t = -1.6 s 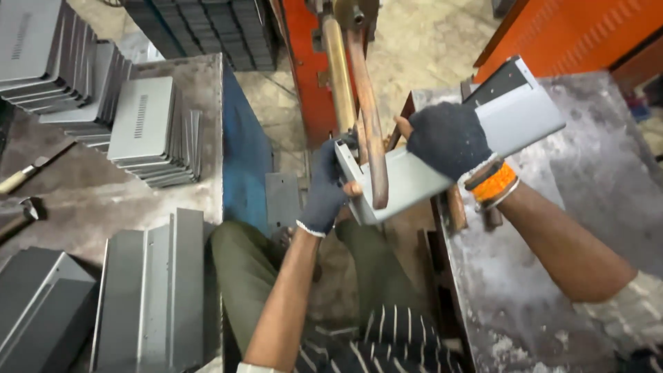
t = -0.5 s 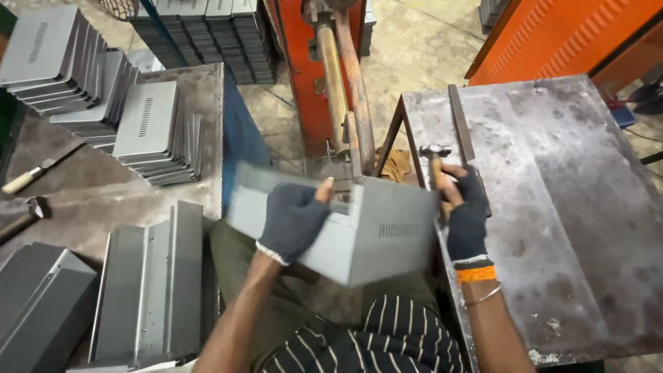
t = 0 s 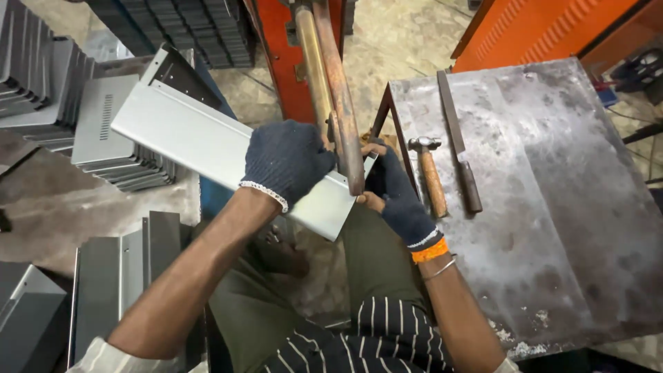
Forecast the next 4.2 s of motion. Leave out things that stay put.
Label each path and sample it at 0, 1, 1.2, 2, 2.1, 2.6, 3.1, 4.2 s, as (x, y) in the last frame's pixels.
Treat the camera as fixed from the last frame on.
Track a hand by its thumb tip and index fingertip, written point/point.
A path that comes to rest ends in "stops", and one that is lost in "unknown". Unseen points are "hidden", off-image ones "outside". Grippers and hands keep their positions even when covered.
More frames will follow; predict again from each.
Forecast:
gray sheet-metal enclosure with vented ends: (238, 155) (239, 143) (247, 137) (252, 148) (245, 163) (268, 247) (287, 246) (630, 215)
ball-peen hammer with light wooden handle: (430, 174) (430, 174) (430, 174) (430, 174) (430, 174) (437, 189) (434, 297) (432, 177)
left hand: (330, 157)/(313, 158) (329, 133)/(312, 139) (333, 131)/(315, 135) (337, 141)/(317, 145) (334, 149)/(316, 153) (330, 207)/(314, 215) (331, 200)/(320, 210) (603, 266)/(600, 237)
right hand: (353, 199)/(364, 151) (361, 155)/(358, 136) (362, 155)/(360, 131) (371, 161)/(368, 138) (379, 159)/(369, 142) (434, 190)/(435, 199) (428, 299)/(417, 287) outside

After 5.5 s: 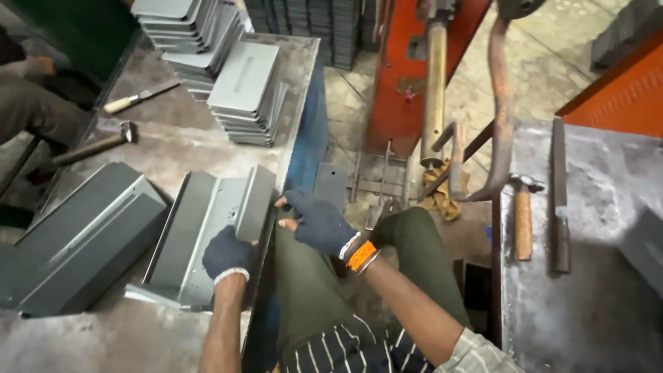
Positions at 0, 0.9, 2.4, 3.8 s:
gray folded sheet-metal chassis: (215, 233) (327, 103) outside (527, 171)
gray vented end panel: (243, 76) (246, 68) (353, 200) (401, 209)
left hand: (257, 242)/(236, 237) (245, 61)/(212, 55) (364, 212)/(385, 215) (437, 258)/(395, 195)
right hand: (284, 223)/(281, 202) (342, 178)/(377, 148) outside (506, 245)/(496, 230)

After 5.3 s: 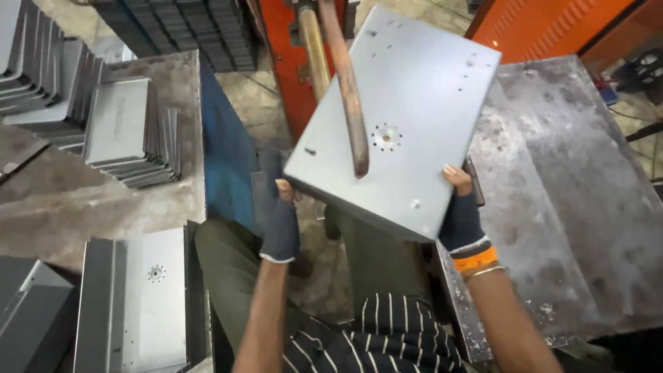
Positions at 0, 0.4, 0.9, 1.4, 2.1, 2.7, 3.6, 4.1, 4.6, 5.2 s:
gray folded sheet-metal chassis: (394, 130) (402, 125) (414, 107) (410, 88) (393, 96) (349, 100) (373, 138) (396, 162) (439, 137) (446, 135)
gray vented end panel: (357, 212) (389, 208) hidden hidden (392, 190) (343, 192) (350, 205) (330, 180) (347, 182) (350, 183)
left hand: (301, 184)/(290, 155) (312, 182)/(329, 163) (322, 179)/(336, 160) (343, 170)/(349, 153) (330, 192)/(291, 151) (287, 186)/(259, 155) (321, 185)/(291, 185) (344, 156)/(318, 121) (357, 189)/(334, 138) (356, 186)/(332, 142)
right hand: (448, 169)/(430, 159) (474, 153)/(462, 150) (482, 139)/(463, 139) (483, 105)/(468, 110) (455, 118)/(431, 114) (407, 131)/(398, 130) (418, 158)/(416, 142) (373, 116)/(387, 133) (382, 120)/(406, 136) (377, 114)/(402, 129)

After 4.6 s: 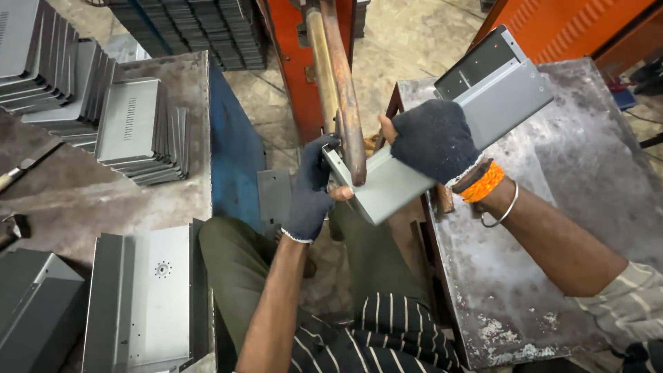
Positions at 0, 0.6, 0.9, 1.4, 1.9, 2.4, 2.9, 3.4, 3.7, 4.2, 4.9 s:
gray folded sheet-metal chassis: (440, 140) (447, 138) (432, 127) (433, 151) (368, 267) (260, 163) (253, 148) (260, 154) (260, 135) (272, 139) (456, 313)
gray vented end panel: (345, 184) (348, 185) (337, 175) (341, 200) (368, 255) (378, 191) (376, 176) (379, 180) (380, 156) (380, 169) (589, 318)
left hand: (355, 192)/(333, 140) (355, 189)/(332, 143) (344, 174)/(325, 132) (302, 167)/(328, 145) (284, 217)/(297, 228) (346, 153)/(325, 160) (344, 148)/(323, 150) (342, 152)/(325, 154) (349, 130)/(329, 135) (355, 137)/(335, 139) (533, 274)/(499, 295)
right hand: (382, 122)/(407, 139) (377, 116)/(403, 131) (373, 110)/(394, 121) (381, 137)/(404, 147) (445, 202)/(435, 213) (372, 205)/(382, 140) (368, 186)/(376, 147) (373, 189)/(380, 147) (385, 149)/(378, 133) (383, 165)/(382, 143) (557, 206)/(534, 233)

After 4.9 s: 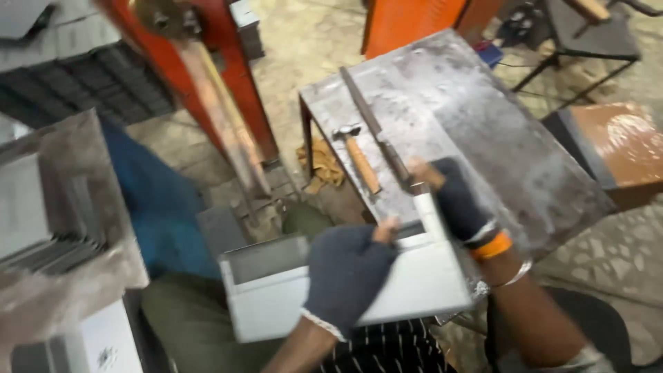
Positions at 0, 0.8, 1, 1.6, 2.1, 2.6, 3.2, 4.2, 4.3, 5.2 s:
gray folded sheet-metal chassis: (347, 280) (460, 94) (448, 90) (424, 105) stops
gray vented end panel: (443, 243) (405, 121) (404, 112) (402, 122) stops
gray folded sheet-metal chassis: (93, 342) (93, 342) (93, 342) outside (41, 270) (55, 220) outside (250, 151) (261, 153) (272, 155)
gray vented end panel: (21, 202) (21, 202) (21, 202) (21, 202) (21, 202) (9, 193) (32, 333) (196, 243) (210, 250) (238, 227)
left hand: (398, 224)/(387, 252) (335, 198)/(334, 209) (267, 209)/(272, 213) (124, 365)/(107, 365) (10, 227)/outside (28, 215)/(19, 218) (43, 322)/(71, 301) (208, 251)/(226, 232) (215, 258)/(232, 243) (216, 235)/(243, 215)
right hand: (416, 162)/(413, 190) (411, 104)/(412, 93) (384, 133)/(390, 120) (132, 339)/(107, 322) (154, 280)/(146, 238) (121, 254)/(158, 211) (116, 158)/(90, 140) (333, 177)/(311, 155) (322, 190)/(307, 177) (320, 233)/(313, 211)

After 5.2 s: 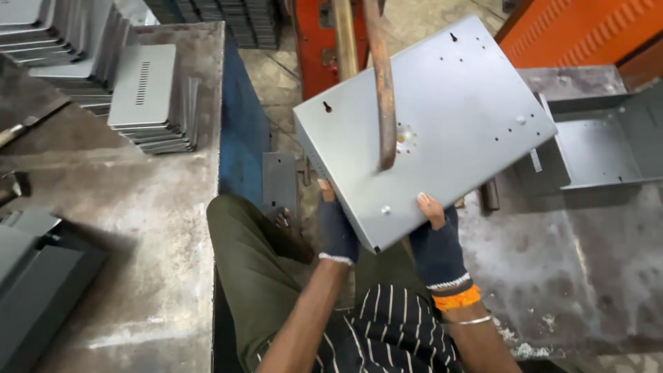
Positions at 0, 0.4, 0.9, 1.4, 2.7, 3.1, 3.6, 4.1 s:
gray folded sheet-metal chassis: (423, 133) (423, 91) (433, 78) (426, 74) (427, 118) (436, 107) (418, 111) (385, 87)
gray vented end panel: (329, 184) (327, 135) (338, 118) (336, 113) (401, 205) (415, 196) (380, 193) (325, 147)
left hand: (322, 184)/(346, 176) (374, 207)/(326, 146) (378, 189)/(336, 124) (382, 181)/(333, 120) (321, 164)/(334, 132) (337, 160)/(349, 137) (343, 175)/(338, 160) (347, 157)/(298, 139)
right hand: (411, 225)/(419, 202) (420, 146)/(420, 138) (431, 137)/(422, 131) (429, 135)/(421, 128) (482, 157)/(466, 154) (497, 147)/(478, 144) (474, 158)/(462, 154) (424, 124)/(410, 101)

